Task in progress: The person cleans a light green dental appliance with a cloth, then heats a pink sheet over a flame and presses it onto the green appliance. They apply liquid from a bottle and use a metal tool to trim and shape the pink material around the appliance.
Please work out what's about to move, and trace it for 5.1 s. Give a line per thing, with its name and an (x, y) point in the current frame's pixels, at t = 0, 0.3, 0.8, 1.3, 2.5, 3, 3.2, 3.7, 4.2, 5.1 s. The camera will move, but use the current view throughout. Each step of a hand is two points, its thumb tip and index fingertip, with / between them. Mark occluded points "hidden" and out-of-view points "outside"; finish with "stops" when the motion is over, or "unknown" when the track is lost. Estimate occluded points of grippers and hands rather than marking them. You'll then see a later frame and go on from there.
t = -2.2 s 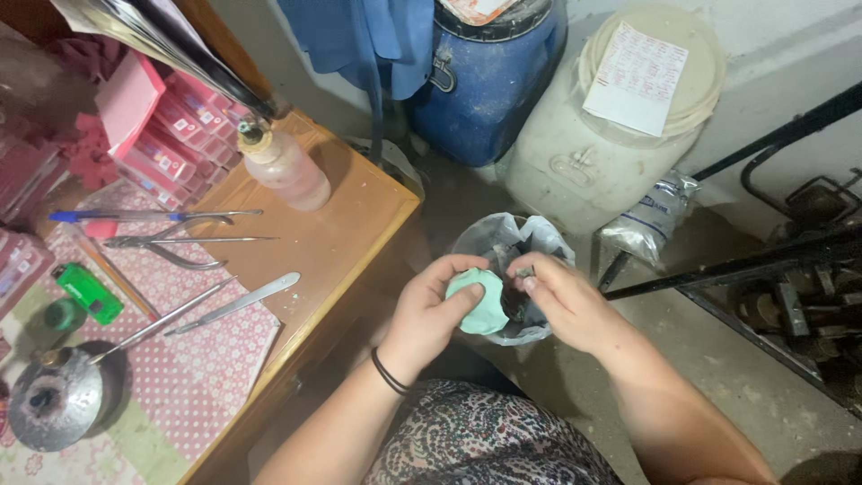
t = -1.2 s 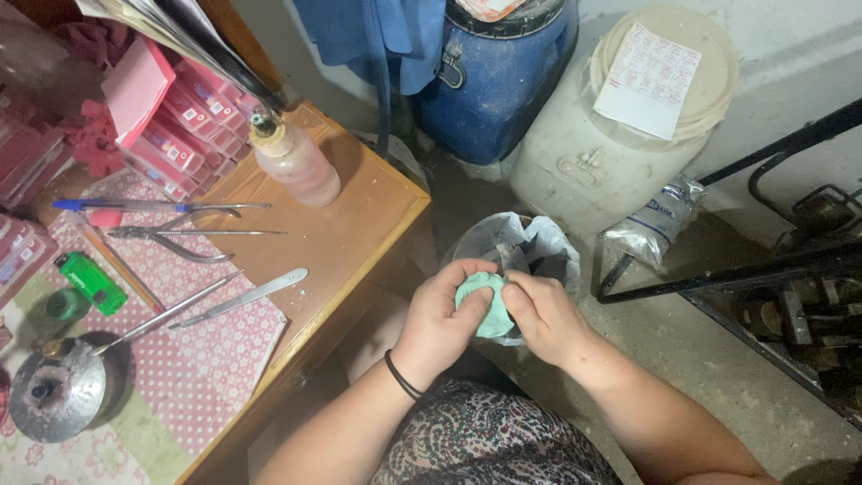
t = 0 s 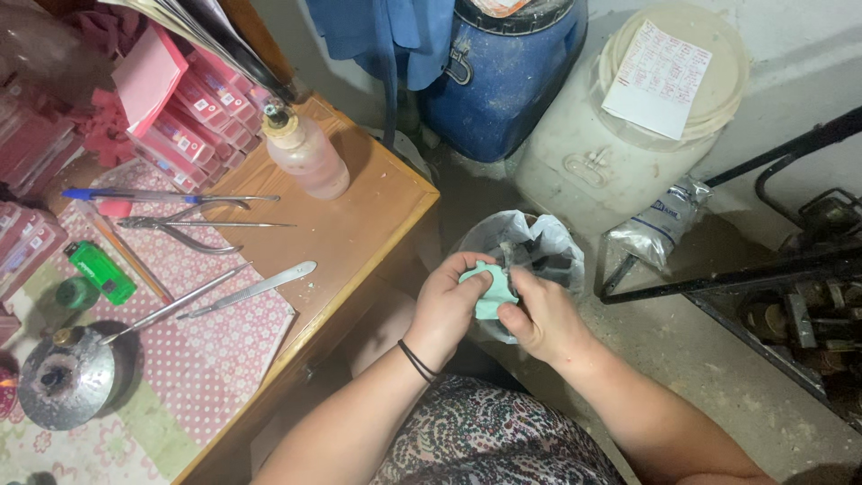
light green rounded dental cast: (489, 290) (482, 290) (478, 274) (486, 278) (487, 273) (504, 307) (503, 306) (488, 284) (478, 267) (458, 292)
yellow-handled utility knife: (510, 264) (516, 271) (515, 273) (510, 267) (538, 256) (538, 294) (533, 299) (512, 267) (526, 283) (543, 302)
left hand: (485, 273)/(490, 266) (478, 274)/(483, 266) (471, 265)/(472, 248) (477, 269)/(481, 241) (486, 267)/(480, 244) (510, 294)/(518, 268) (511, 293)/(517, 270) (486, 270)/(489, 259) (475, 263)/(470, 244) (466, 314)/(445, 257)
right hand: (496, 307)/(507, 290) (489, 298)/(501, 311) (494, 293)/(510, 314) (506, 297)/(514, 303) (538, 266)/(545, 260) (515, 371)/(526, 284) (509, 362)/(520, 287) (501, 304)/(507, 299) (530, 287)/(523, 301) (545, 317)/(553, 293)

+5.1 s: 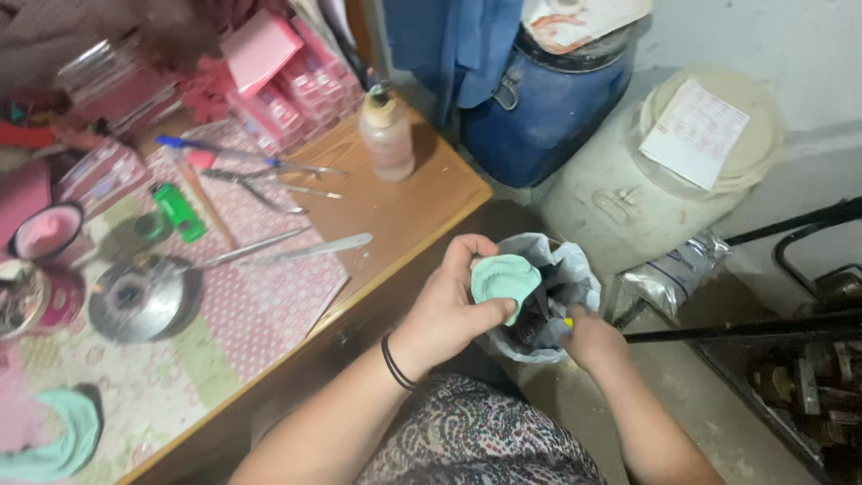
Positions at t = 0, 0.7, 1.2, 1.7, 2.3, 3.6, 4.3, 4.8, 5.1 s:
light green rounded dental cast: (504, 283) (359, 331) (321, 293) (183, 381) stops
yellow-handled utility knife: (562, 321) (593, 348) (596, 339) (547, 316) (375, 328) (584, 229) (411, 297) (418, 316) (356, 370)
small wooden drawer: hidden hidden hidden hidden hidden hidden (354, 336) (362, 330) (355, 398)
left hand: (507, 305)/(492, 252) (342, 341)/(358, 316) (315, 304)/(313, 258) (290, 314)/(247, 317) (171, 418)/(154, 410) (170, 424)/(165, 417) (174, 414)/(155, 406) (388, 395)/(359, 335) (421, 469)/(402, 408)
right hand: (562, 335)/(572, 314) (593, 368)/(598, 340) (582, 351)/(587, 328) (520, 329)/(534, 310) (385, 337)/(357, 325) (565, 241)/(590, 243) (429, 307)/(397, 276) (441, 318)/(414, 307) (384, 373)/(342, 367)

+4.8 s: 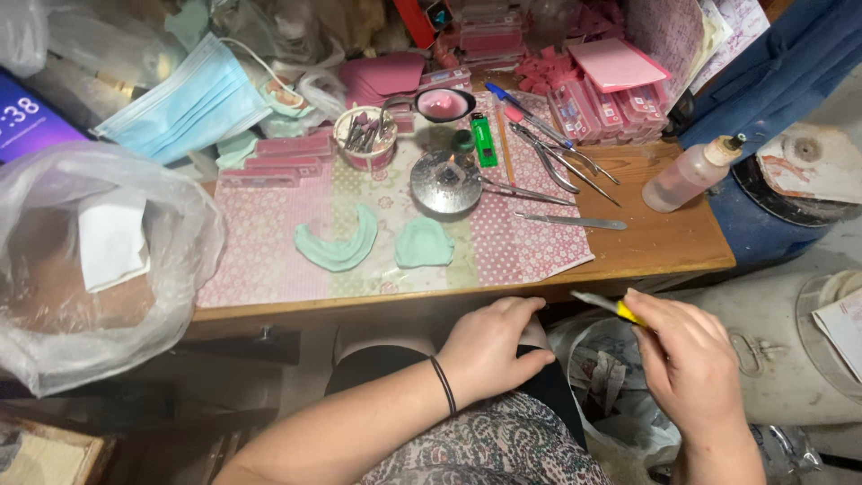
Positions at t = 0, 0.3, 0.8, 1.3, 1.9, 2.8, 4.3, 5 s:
yellow-handled utility knife: (624, 311) (547, 320) hidden hidden hidden hidden hidden hidden
small wooden drawer: (555, 296) (531, 340) (537, 300) hidden hidden hidden hidden hidden
light green horseshoe-shaped dental cast: (337, 249) (337, 249) (337, 249) (337, 249) (319, 223) hidden (248, 219) (248, 219)
pink wax sheet: (384, 74) (384, 74) (384, 74) (384, 74) (384, 74) (386, 66) (509, 142) (450, 174)
left hand: (549, 357)/(540, 300) (558, 427)/(557, 373) (536, 348)/(541, 316) (428, 307)/(435, 288) (341, 237)/(322, 175) (319, 231)/(320, 182) (399, 103)/(377, 158) (383, 113)/(371, 150)
right hand: (643, 324)/(628, 303) (566, 337)/(540, 311) (584, 317)/(577, 306) (619, 228)/(604, 206) (530, 104)/(525, 87) (418, 81)/(406, 65) (543, 152)/(566, 154) (483, 182)/(502, 177)

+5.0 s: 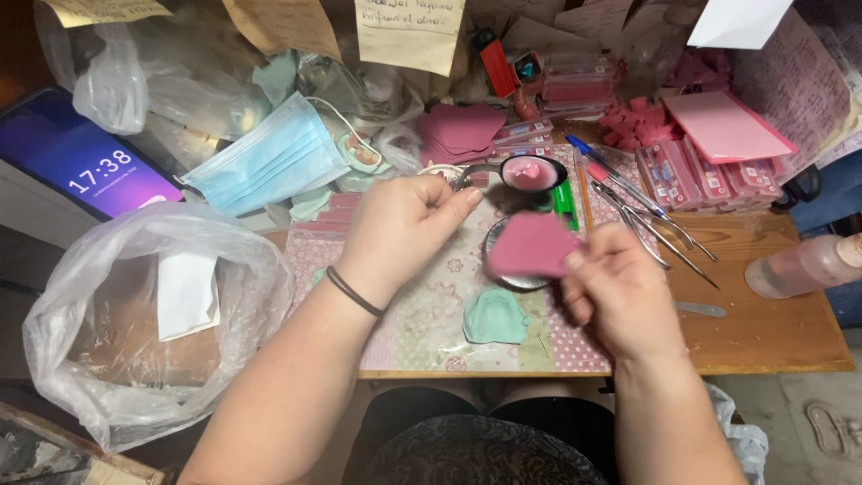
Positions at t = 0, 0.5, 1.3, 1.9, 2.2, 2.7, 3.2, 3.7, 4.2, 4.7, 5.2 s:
pink wax sheet: (533, 247) (564, 228) (515, 236) (563, 242) (559, 244) (563, 238) (499, 244) (538, 255) (562, 237) (530, 257) (505, 244)
left hand: (472, 188)/(454, 222) (482, 229)/(461, 256) (480, 238)/(477, 259) (492, 234)/(489, 217) (489, 226)/(475, 210) (488, 218)/(462, 213) (467, 217)/(464, 243) (502, 229)/(500, 234) (508, 248)/(484, 232) (490, 216)/(460, 211) (482, 228)/(480, 252)
right hand: (569, 256)/(590, 254) (598, 241)/(621, 239) (587, 249)/(598, 255) (597, 246)/(617, 237) (592, 247)/(611, 240) (596, 242)/(617, 238) (572, 251)/(591, 247) (603, 243)/(589, 248) (595, 244)/(620, 243) (563, 264)/(585, 259) (577, 253)/(594, 252)

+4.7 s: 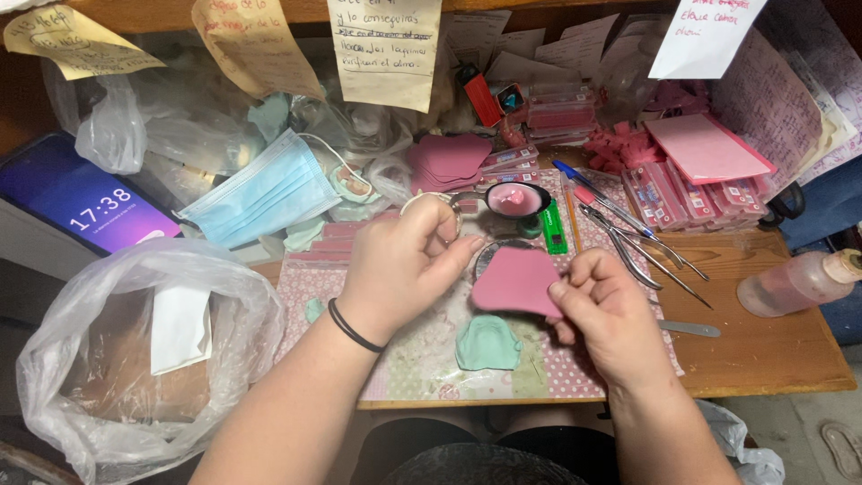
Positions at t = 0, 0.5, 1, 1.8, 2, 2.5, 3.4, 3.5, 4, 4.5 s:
pink wax sheet: (519, 282) (492, 270) (494, 258) (523, 288) (556, 262) (515, 295) (522, 286) (527, 274) (531, 279) (515, 290)
left hand: (476, 243)/(447, 239) (471, 254)/(470, 277) (464, 250)/(469, 268) (468, 241)/(456, 236) (464, 236)/(449, 235) (481, 264)/(476, 285) (486, 278)/(489, 272) (483, 272)/(483, 264) (483, 263)/(451, 257) (471, 241)/(442, 238)
right hand: (552, 287)/(574, 283) (565, 277)/(583, 275) (573, 273)/(584, 279) (554, 296)/(574, 279) (583, 274)/(601, 266) (543, 303)/(564, 293) (586, 279)/(584, 282) (606, 279)/(586, 280) (567, 288)/(589, 284) (552, 301)/(573, 295)

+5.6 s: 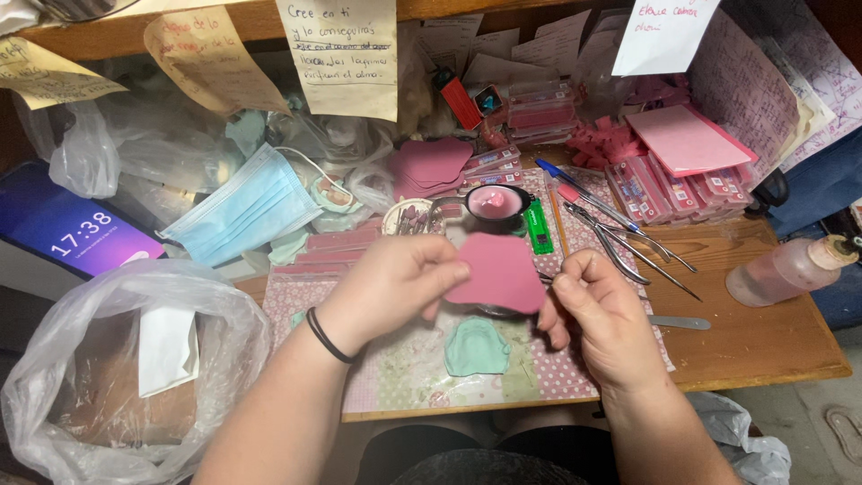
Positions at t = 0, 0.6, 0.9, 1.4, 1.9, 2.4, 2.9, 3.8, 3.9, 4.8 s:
pink wax sheet: (496, 272) (521, 279) (541, 266) (511, 288) (485, 290) (513, 276) (540, 260) (511, 281) stops
left hand: (464, 268)/(466, 282) (453, 259)/(442, 253) (451, 253)/(434, 253) (466, 262)/(452, 273) (452, 261)/(454, 282) (464, 270)/(468, 262) (447, 265)/(449, 263) (473, 277)/(460, 302) (472, 286)/(464, 309) (467, 278)/(467, 283)
right hand: (560, 276)/(565, 283) (561, 277)/(580, 271) (583, 264)/(603, 261) (551, 289)/(569, 283) (550, 283)/(568, 280) (576, 273)/(567, 276) (576, 274)/(599, 268) (551, 288)/(571, 282) (541, 293)/(562, 284) (567, 275)/(557, 281)

